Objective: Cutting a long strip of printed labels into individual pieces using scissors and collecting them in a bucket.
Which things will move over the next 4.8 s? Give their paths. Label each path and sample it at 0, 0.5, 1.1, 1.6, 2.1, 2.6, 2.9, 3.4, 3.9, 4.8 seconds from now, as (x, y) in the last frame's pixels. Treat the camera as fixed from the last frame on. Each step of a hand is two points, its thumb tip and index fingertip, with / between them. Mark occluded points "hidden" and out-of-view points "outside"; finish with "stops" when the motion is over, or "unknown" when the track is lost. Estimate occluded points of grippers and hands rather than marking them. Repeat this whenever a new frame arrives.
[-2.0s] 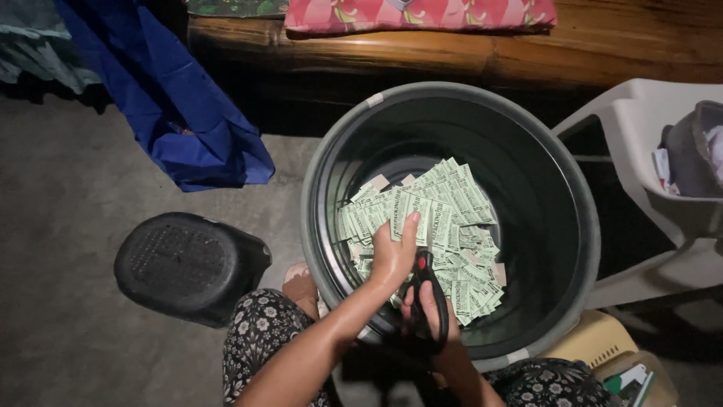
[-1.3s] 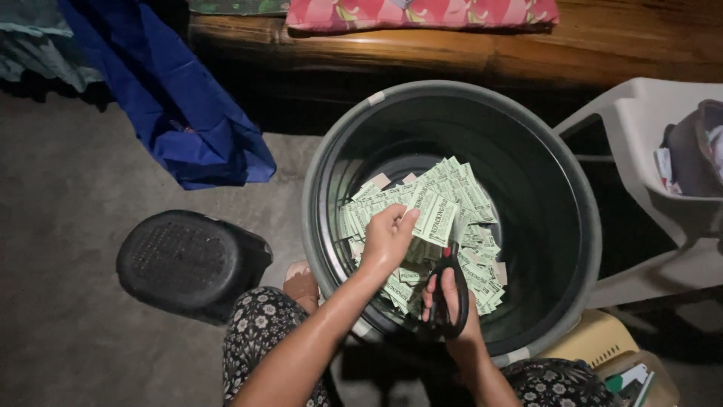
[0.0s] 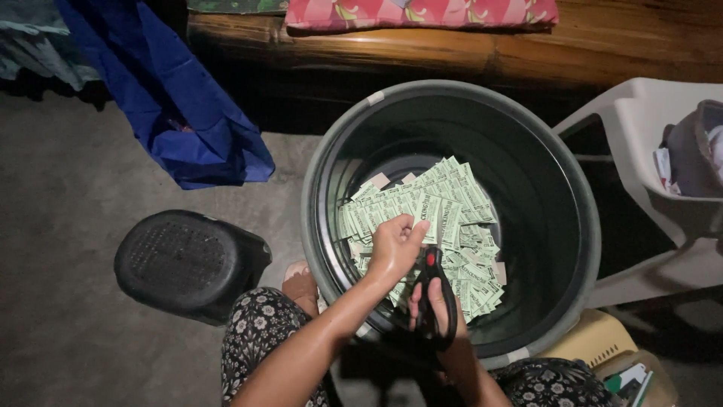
black scissors with red pivot: (433, 270) (484, 260) (478, 278) (478, 265) (502, 250) (435, 275) (439, 268) (436, 269) (450, 262) (438, 270)
short green label strip: (429, 220) (403, 242) hidden hidden hidden hidden hidden hidden hidden hidden
long green label strip: (407, 207) (407, 207) (408, 210) (428, 133) (394, 205) (354, 184) (362, 188) (370, 189) (388, 204) (375, 181)
left hand: (423, 226)/(416, 240) (414, 259)/(401, 252) (391, 241)/(387, 212) (401, 170)/(398, 170) (443, 256)/(430, 256) (402, 188)/(406, 223) (404, 196)/(406, 236) (405, 199)/(407, 236) (424, 216)/(421, 255) (378, 181)/(380, 191)
right hand: (437, 281)/(415, 300) (488, 270)/(460, 283) (474, 297)/(453, 304) (470, 282)/(445, 303) (465, 270)/(461, 253) (451, 288)/(413, 295) (455, 283)/(415, 289) (444, 284)/(418, 306) (460, 271)/(430, 284) (452, 284)/(413, 286)

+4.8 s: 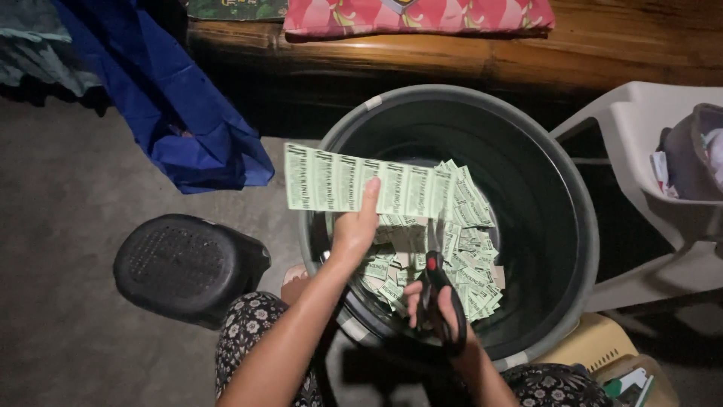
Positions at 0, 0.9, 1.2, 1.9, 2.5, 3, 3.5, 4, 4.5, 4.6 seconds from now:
black scissors with red pivot: (433, 274) (443, 267) (451, 265) (424, 274) (433, 269) (453, 259) (426, 273) (438, 266) (450, 264) (451, 262)
long green label strip: (369, 185) (400, 204) (412, 215) (388, 202) (402, 212) (392, 198) (395, 202) (416, 215) (415, 214) (407, 210)
left hand: (372, 185)/(374, 195) (396, 202)/(388, 249) (405, 211)/(393, 260) (396, 203)/(396, 256) (407, 212)/(405, 263) (390, 203)/(391, 217) (400, 206)/(403, 243) (414, 216)/(414, 254) (420, 213)/(413, 243) (396, 205)/(398, 207)
right hand: (447, 288)/(408, 290) (451, 276)/(428, 296) (461, 271)/(431, 285) (439, 283)/(400, 294) (438, 281)/(416, 300) (461, 269)/(439, 289) (439, 286)/(401, 290) (447, 276)/(419, 288) (460, 268)/(432, 285) (457, 269)/(436, 288)

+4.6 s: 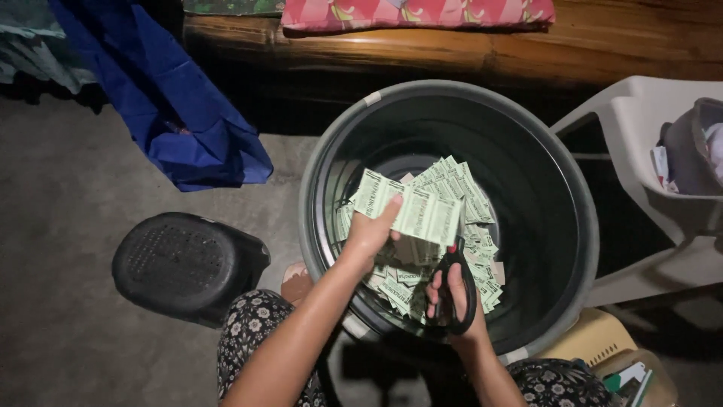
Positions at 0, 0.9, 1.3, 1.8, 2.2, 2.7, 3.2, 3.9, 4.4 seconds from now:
black scissors with red pivot: (452, 259) (425, 269) (431, 268) (443, 262) (432, 270) (423, 271) (422, 273) (433, 271) (416, 277)
long green label strip: (408, 207) (404, 202) (421, 217) (422, 218) (398, 194) (413, 206) (414, 208) (408, 204) (415, 210)
left hand: (397, 202)/(398, 204) (397, 201)/(402, 207) (408, 213)/(410, 220) (418, 219)/(408, 228) (385, 190)/(389, 197) (401, 200)/(395, 217) (401, 204)/(402, 210) (394, 196)/(400, 211) (405, 203)/(403, 222)
right hand: (458, 266)/(437, 285) (436, 282)/(399, 289) (441, 278)/(409, 287) (450, 270)/(426, 287) (444, 282)/(408, 289) (435, 284)/(397, 289) (427, 288)/(403, 303) (443, 283)/(410, 291) (429, 289)/(394, 295)

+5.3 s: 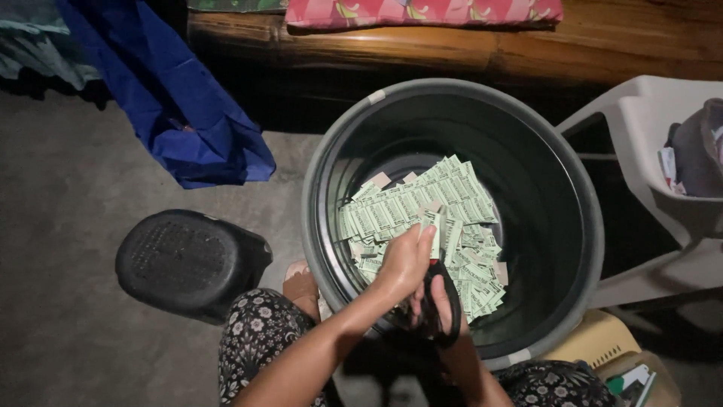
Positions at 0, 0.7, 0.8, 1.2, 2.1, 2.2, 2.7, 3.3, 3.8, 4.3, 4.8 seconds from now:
black scissors with red pivot: (434, 272) (468, 282) (454, 288) (441, 293) (433, 274) (433, 274) (437, 272) (449, 267) (420, 278) (424, 273) (438, 269)
long green label strip with red edge: (409, 205) (409, 205) (405, 203) (408, 199) (345, 184) (346, 185) (366, 192) (379, 196) (357, 193) (373, 196) (388, 210)
left hand: (431, 232)/(428, 253) (385, 214)/(386, 204) (387, 227)/(383, 202) (377, 201)/(379, 194) (395, 197)/(397, 202) (398, 198)/(397, 237) (396, 198)/(402, 216) (416, 213)/(413, 256) (407, 199)/(415, 243) (413, 213)/(404, 203) (427, 228)/(423, 238)
right hand: (440, 278)/(420, 295) (466, 306)/(439, 303) (457, 304)/(443, 296) (456, 306)/(433, 311) (450, 286)/(408, 297) (450, 283)/(409, 294) (447, 282)/(421, 303) (454, 269)/(432, 289) (435, 289)/(398, 296) (435, 284)/(407, 300) (446, 273)/(413, 289)

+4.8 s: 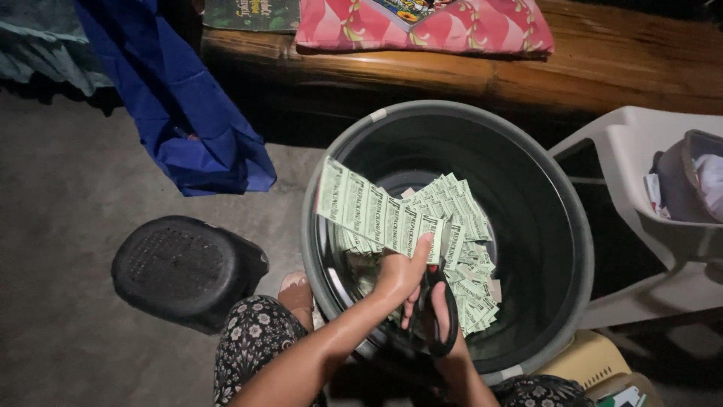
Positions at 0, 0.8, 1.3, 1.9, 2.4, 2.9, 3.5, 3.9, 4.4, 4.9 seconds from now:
black scissors with red pivot: (435, 278) (461, 268) (460, 270) (435, 281) (437, 276) (444, 274) (424, 284) (426, 278) (436, 274) (451, 268)
long green label strip with red edge: (390, 219) (414, 210) (399, 208) (392, 194) (404, 202) (416, 215) (390, 198) (403, 205) (415, 217) (409, 212)
left hand: (426, 238)/(420, 248) (406, 220)/(406, 244) (386, 197)/(393, 213) (378, 188)/(367, 190) (391, 197)/(380, 197) (403, 209)/(389, 258) (387, 197)/(375, 192) (398, 205)/(394, 245) (409, 215)/(399, 265) (393, 202)/(395, 201)
right hand: (442, 283)/(410, 298) (473, 273)/(441, 289) (467, 276)/(443, 294) (448, 292)/(408, 296) (442, 286)/(420, 306) (454, 282)/(425, 299) (440, 296)/(397, 300) (442, 288)/(408, 303) (444, 282)/(419, 304) (459, 277)/(435, 296)

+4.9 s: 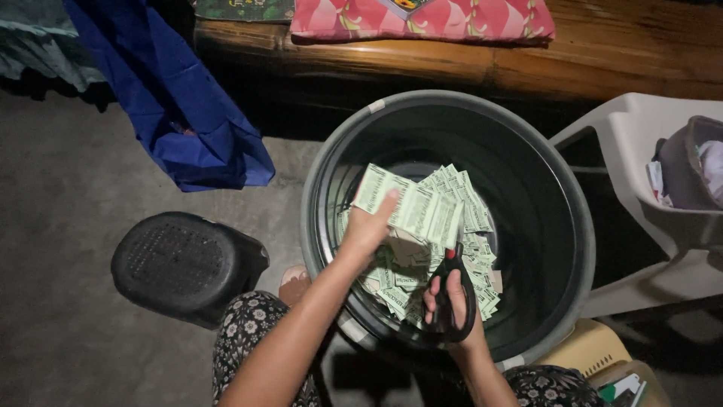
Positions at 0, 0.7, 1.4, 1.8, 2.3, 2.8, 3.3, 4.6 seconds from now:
black scissors with red pivot: (451, 263) (426, 274) (440, 267) (440, 266) (438, 267) (423, 274) (426, 273) (418, 279)
long green label strip with red edge: (408, 207) (412, 202) (422, 212) (415, 208) (408, 199) (420, 207) (427, 219) (422, 215)
left hand: (392, 197)/(394, 196) (397, 199)/(400, 208) (410, 210)/(409, 226) (392, 201)/(394, 207) (385, 195)/(387, 189) (401, 202)/(403, 208) (406, 210)/(410, 209) (412, 208)/(410, 231)
right hand: (459, 272)/(436, 292) (433, 286)/(408, 304) (447, 275)/(422, 296) (445, 275)/(424, 295) (442, 279)/(418, 291) (436, 285)/(400, 294) (439, 284)/(408, 295) (423, 292)/(400, 312)

